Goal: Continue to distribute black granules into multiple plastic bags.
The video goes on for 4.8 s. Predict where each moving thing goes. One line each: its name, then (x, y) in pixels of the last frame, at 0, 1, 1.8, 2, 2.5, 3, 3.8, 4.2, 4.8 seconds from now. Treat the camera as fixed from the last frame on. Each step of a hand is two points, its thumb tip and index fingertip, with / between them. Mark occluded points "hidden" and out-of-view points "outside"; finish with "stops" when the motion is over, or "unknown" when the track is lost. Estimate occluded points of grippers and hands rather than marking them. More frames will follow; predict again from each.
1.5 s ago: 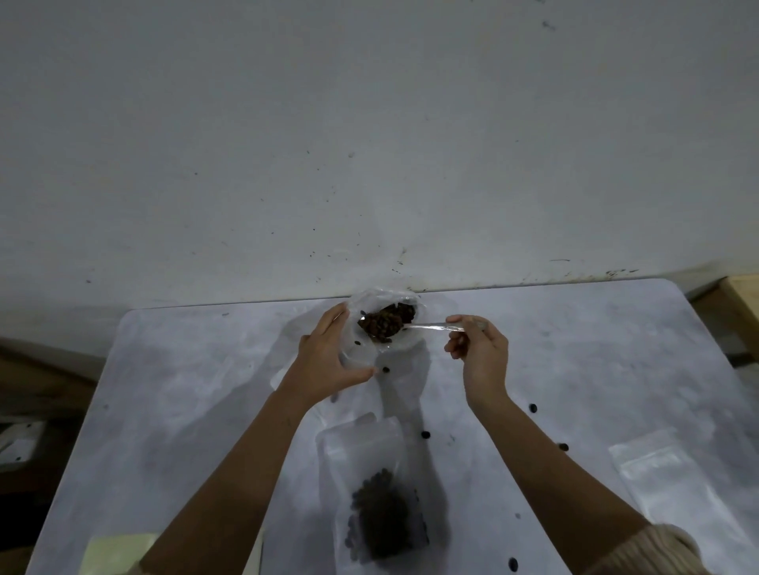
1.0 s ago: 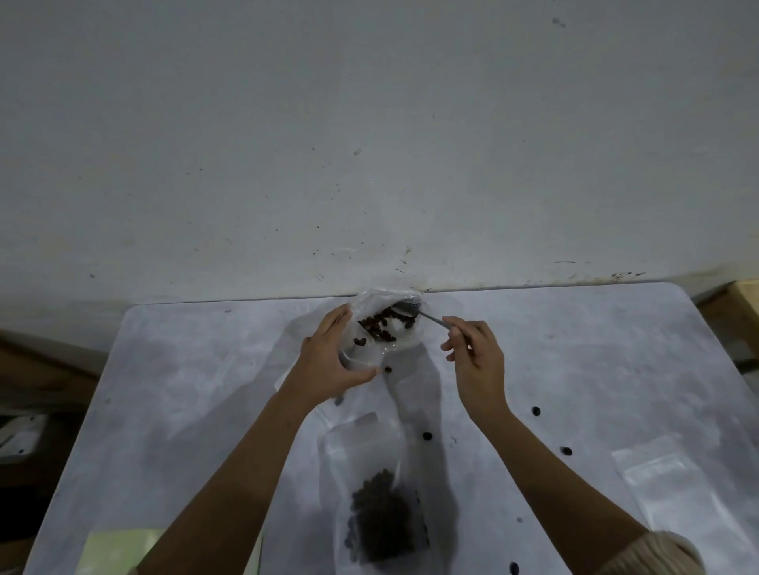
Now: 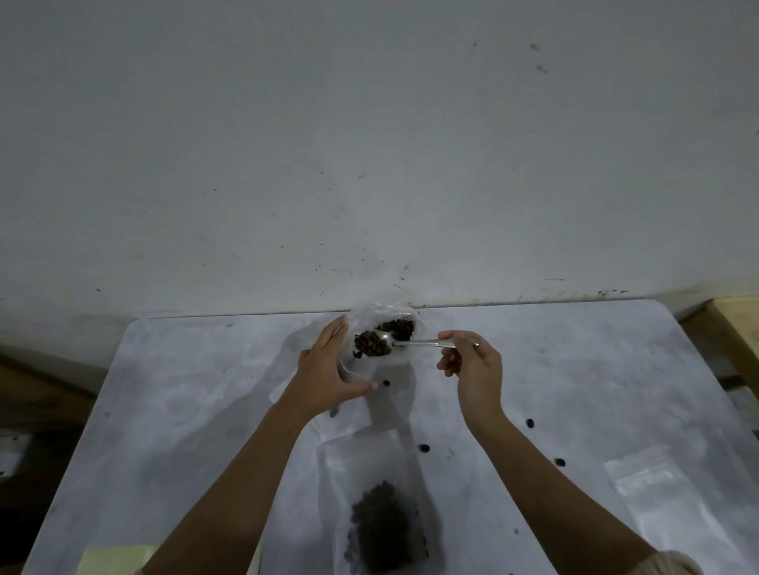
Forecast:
metal spoon: (413, 343) (397, 346) hidden hidden hidden hidden hidden hidden (396, 348)
frosted zip pouch with many beans: (357, 365) (339, 365) (340, 359) (347, 378) (367, 408) (392, 418) (376, 435) (373, 435) (385, 524)
left hand: (381, 384)/(347, 318) (362, 381)/(333, 321) (352, 342)/(329, 293) (321, 326)/(331, 296) (346, 339)/(345, 325) (381, 359)/(378, 342) (349, 359)/(347, 350) (334, 353)/(342, 364) (351, 448)/(356, 463)
right hand: (456, 341)/(438, 338) (420, 356)/(414, 348) (357, 331)/(348, 301) (380, 324)/(381, 299) (402, 341)/(413, 323) (401, 362)/(423, 334) (408, 364)/(407, 368) (407, 361)/(404, 371) (413, 446)/(422, 467)

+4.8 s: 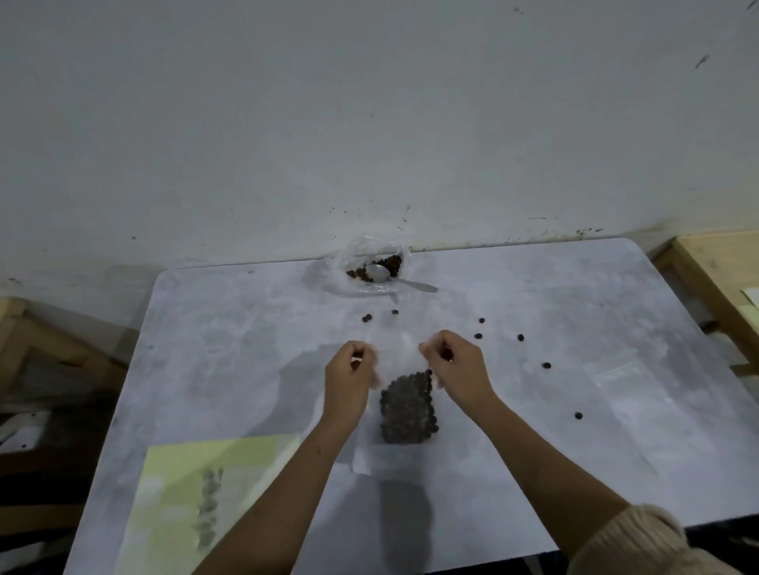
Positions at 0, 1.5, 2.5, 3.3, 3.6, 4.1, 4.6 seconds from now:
frosted zip pouch with fewer beans: (646, 409) (646, 409) (645, 398) (545, 264) (419, 256) (352, 261) (373, 254)
left hand: (371, 350)/(376, 360) (380, 389)/(351, 370) (637, 408)/(604, 367) (529, 254)/(533, 240) (405, 244)/(404, 233) (354, 232)/(354, 217) (381, 227)/(378, 221)
right hand: (422, 346)/(431, 361) (408, 367)/(413, 337) (646, 378)/(646, 364) (564, 235)/(548, 210) (432, 215)/(425, 195) (358, 197)/(357, 195) (391, 202)/(383, 197)

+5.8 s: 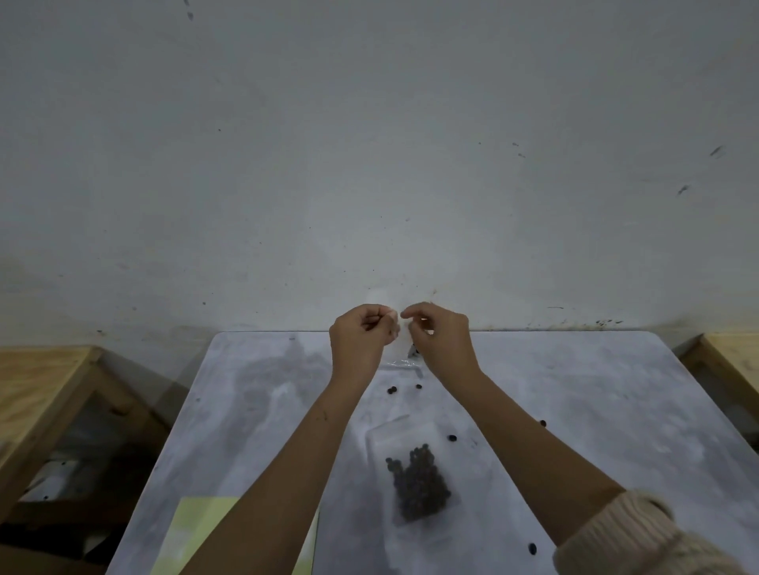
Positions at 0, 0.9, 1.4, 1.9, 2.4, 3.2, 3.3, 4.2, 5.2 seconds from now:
metal spoon: (419, 356) (419, 356) (419, 356) (419, 356) (423, 357) (438, 337) (439, 339) (446, 341) (448, 342)
frosted zip pouch with fewer beans: (396, 338) (396, 353) (406, 367) (377, 370) (376, 370) (387, 371) (389, 369) (393, 371) (401, 364)
left hand: (391, 315)/(396, 318) (421, 384)/(400, 305) (431, 386)/(408, 321) (401, 379)/(374, 327) (396, 377)/(376, 338) (410, 365)/(381, 332) (414, 368)/(387, 332) (417, 373)/(386, 333) (423, 364)/(394, 322)
right hand: (418, 322)/(403, 319) (401, 352)/(402, 365) (395, 373)/(405, 347) (435, 341)/(435, 337) (438, 361)/(437, 363) (446, 348)/(442, 334) (451, 348)/(446, 341) (471, 336)/(458, 336) (462, 348)/(455, 343)

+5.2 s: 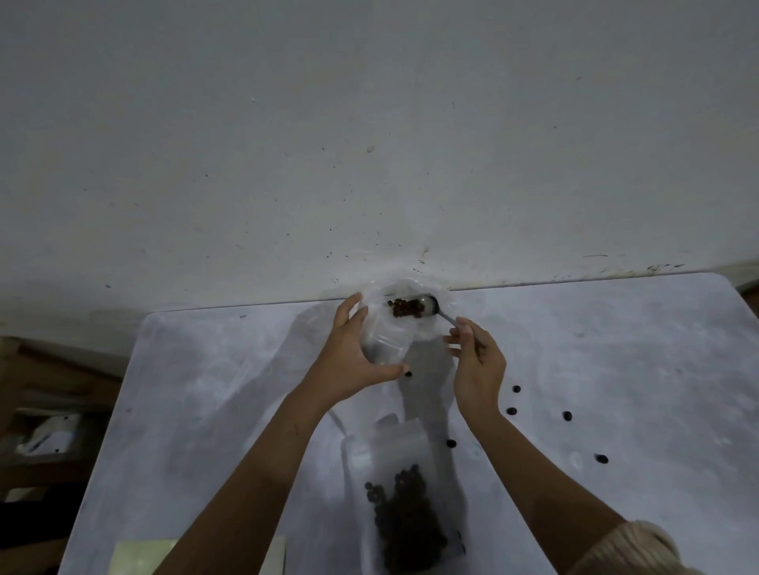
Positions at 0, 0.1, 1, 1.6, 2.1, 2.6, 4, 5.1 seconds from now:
metal spoon: (446, 317) (436, 328) (425, 330) (425, 333) (436, 327) (427, 329) (461, 330) (452, 334)
frosted zip pouch with fewer beans: (379, 362) (382, 362) (375, 363) (381, 364) (374, 367) (373, 360) (389, 360) (390, 340)
left hand: (410, 365)/(370, 299) (412, 367)/(373, 298) (402, 374)/(365, 308) (408, 378)/(370, 309) (398, 376)/(364, 308) (400, 377)/(357, 306) (416, 374)/(372, 304) (397, 334)/(379, 295)
right hand: (464, 328)/(455, 319) (463, 334)/(449, 329) (453, 316)/(433, 322) (450, 338)/(436, 334) (469, 330)/(454, 329) (459, 315)/(438, 321) (504, 328)/(480, 325) (460, 375)/(461, 348)

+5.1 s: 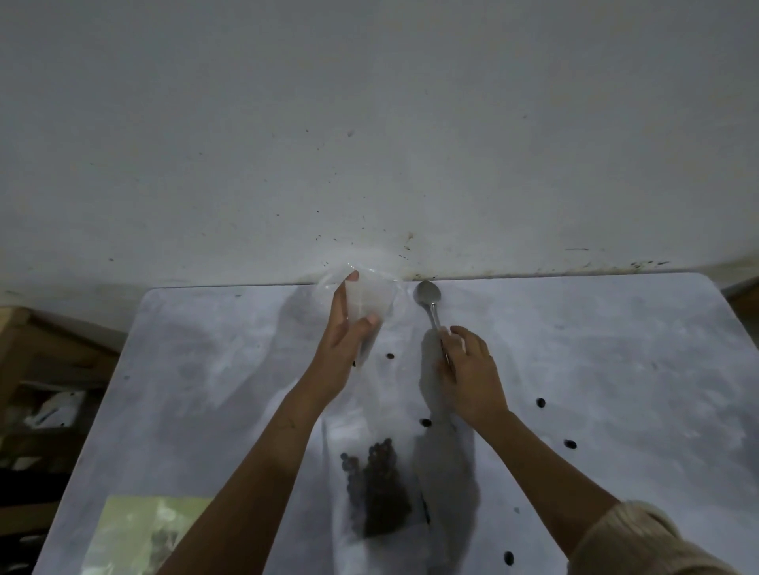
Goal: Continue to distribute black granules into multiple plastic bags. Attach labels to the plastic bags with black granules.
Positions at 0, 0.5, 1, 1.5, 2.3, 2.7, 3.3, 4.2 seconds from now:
frosted zip pouch with fewer beans: (369, 318) (344, 356) (279, 466) (299, 496) (196, 486) (29, 533) (21, 557) (7, 549)
left hand: (375, 312)/(360, 275) (328, 329)/(337, 296) (260, 393)/(262, 392) (291, 419)/(288, 409) (155, 392)/(174, 397) outside/(10, 460) outside/(10, 495) outside/(14, 477)
right hand: (440, 359)/(443, 334) (377, 325)/(385, 297) (336, 413)/(334, 407) (324, 428)/(340, 408) (231, 385)/(226, 396) (159, 498)/(147, 505) (186, 528)/(171, 540) (8, 490)/(21, 498)

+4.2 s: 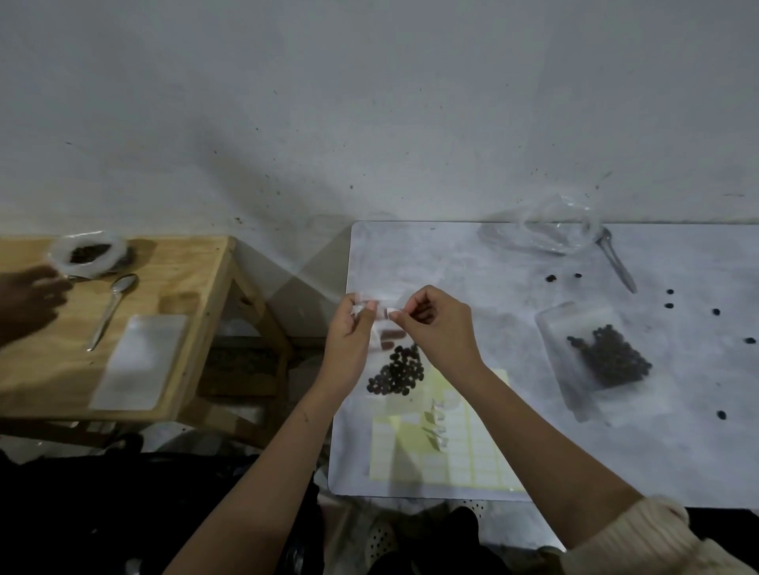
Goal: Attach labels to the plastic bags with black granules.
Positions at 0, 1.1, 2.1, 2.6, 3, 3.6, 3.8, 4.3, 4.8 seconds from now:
frosted zip pouch with many beans: (607, 353) (607, 353) (607, 353) (607, 353) (607, 353) (588, 348) (577, 335) (423, 332) (344, 381)
frosted zip pouch with fewer beans: (391, 353) (400, 321) (412, 237) (414, 254) stops
small white label: (383, 313) (398, 283) (407, 218) (410, 234) stops
left hand: (373, 298)/(375, 310) (390, 278)/(381, 266) (409, 211)/(383, 198) (409, 244)/(382, 225) (482, 253)/(478, 241) (583, 353)/(555, 332) (574, 335)/(544, 311) (426, 323)/(424, 299) (349, 370)/(337, 336)
right hand: (390, 311)/(405, 315) (398, 276)/(420, 268) (438, 239)/(445, 227) (433, 254)/(431, 241) (526, 249)/(530, 231) (614, 366)/(633, 344) (613, 354)/(619, 333) (474, 350)/(472, 331) (447, 410)/(445, 406)

